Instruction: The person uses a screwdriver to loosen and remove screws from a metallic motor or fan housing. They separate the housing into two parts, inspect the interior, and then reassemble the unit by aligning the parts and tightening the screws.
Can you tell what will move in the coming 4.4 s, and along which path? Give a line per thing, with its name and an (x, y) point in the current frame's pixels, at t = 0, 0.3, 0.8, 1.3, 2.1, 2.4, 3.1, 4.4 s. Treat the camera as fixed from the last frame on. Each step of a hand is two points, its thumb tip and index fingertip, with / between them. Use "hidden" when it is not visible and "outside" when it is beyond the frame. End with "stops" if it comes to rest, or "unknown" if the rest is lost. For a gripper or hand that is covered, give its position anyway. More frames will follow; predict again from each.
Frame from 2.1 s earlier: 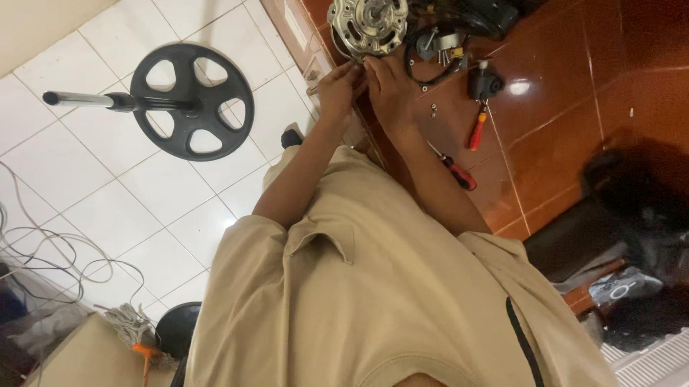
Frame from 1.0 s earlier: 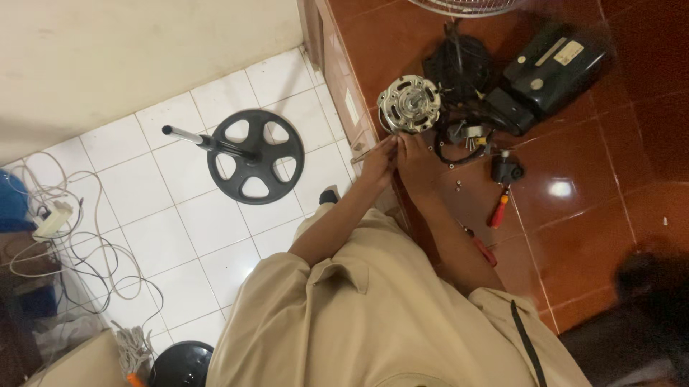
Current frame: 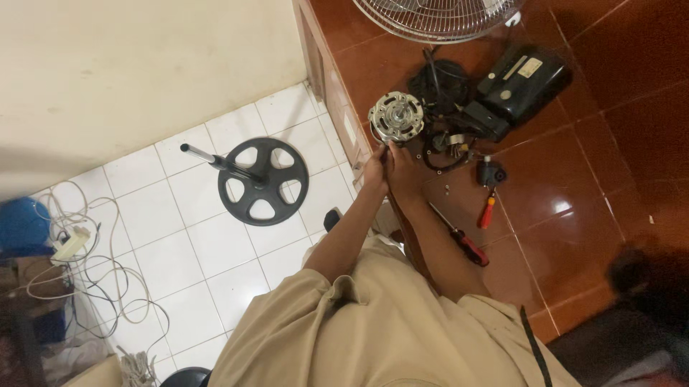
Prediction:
large screwdriver with red and black handle: (460, 235) (460, 235) (460, 235) (460, 235) (466, 216) (464, 216) (422, 150) (411, 173)
right hand: (389, 153)/(391, 142) (388, 157)/(387, 142) (389, 163)/(391, 152) (394, 169)/(395, 161) (444, 214)/(452, 202) (444, 212)/(450, 209) (419, 157)/(421, 152) (413, 184)/(403, 175)

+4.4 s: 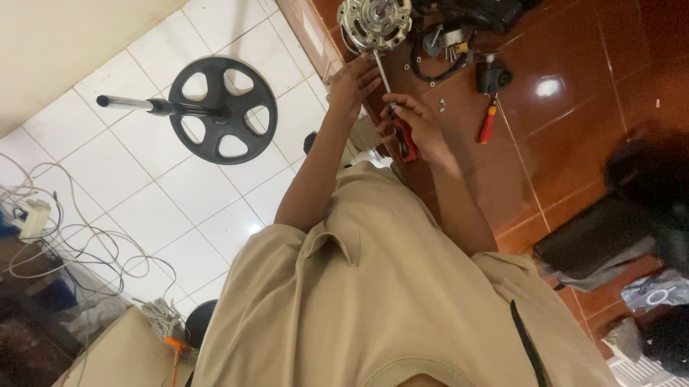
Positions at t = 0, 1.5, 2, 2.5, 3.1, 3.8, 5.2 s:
large screwdriver with red and black handle: (396, 114) (431, 61) (426, 44) (396, 45) (396, 50) (390, 52) (397, 56)
right hand: (399, 110)/(385, 100) (419, 44)/(406, 63) (403, 32)/(399, 53) (369, 49)/(382, 53) (368, 53)/(382, 35) (373, 52)/(398, 19) (381, 63)/(392, 31)

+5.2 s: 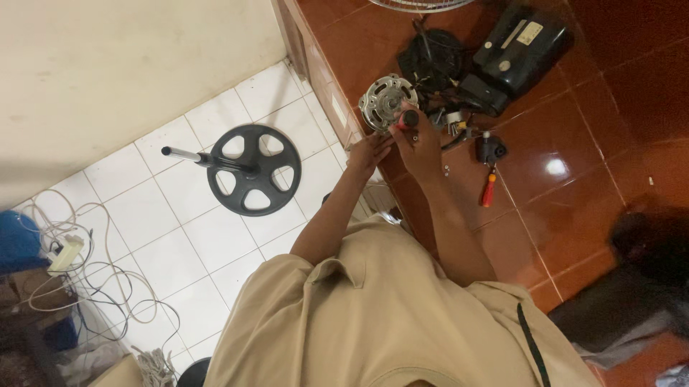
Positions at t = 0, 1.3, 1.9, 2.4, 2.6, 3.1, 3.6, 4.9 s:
large screwdriver with red and black handle: (405, 121) (404, 124) (412, 110) (409, 105) (408, 107) (388, 118) (421, 123) (429, 148)
left hand: (374, 134)/(382, 131) (379, 135)/(387, 132) (383, 133)/(388, 132) (384, 130)/(389, 130) (384, 128)/(389, 128) (385, 135)/(390, 131) (371, 127)/(376, 125) (374, 152)/(379, 152)
right hand: (392, 127)/(402, 105) (392, 127)/(403, 118) (400, 116)/(413, 100) (398, 114)/(411, 96) (398, 115)/(409, 99) (380, 129)/(391, 118) (404, 126)/(438, 108) (436, 159)/(444, 136)

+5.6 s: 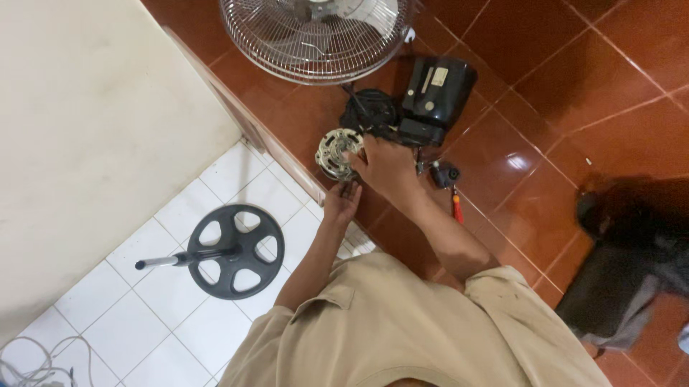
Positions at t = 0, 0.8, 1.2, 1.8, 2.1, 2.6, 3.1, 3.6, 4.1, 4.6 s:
right hand: (348, 157)/(366, 152) (354, 156)/(364, 142) (350, 159)/(352, 143) (353, 162)/(354, 152) (353, 163)/(358, 151) (359, 160)/(363, 147) (361, 168)/(362, 154) (362, 158)/(364, 140) (359, 162)/(361, 148) (361, 171)/(355, 160)

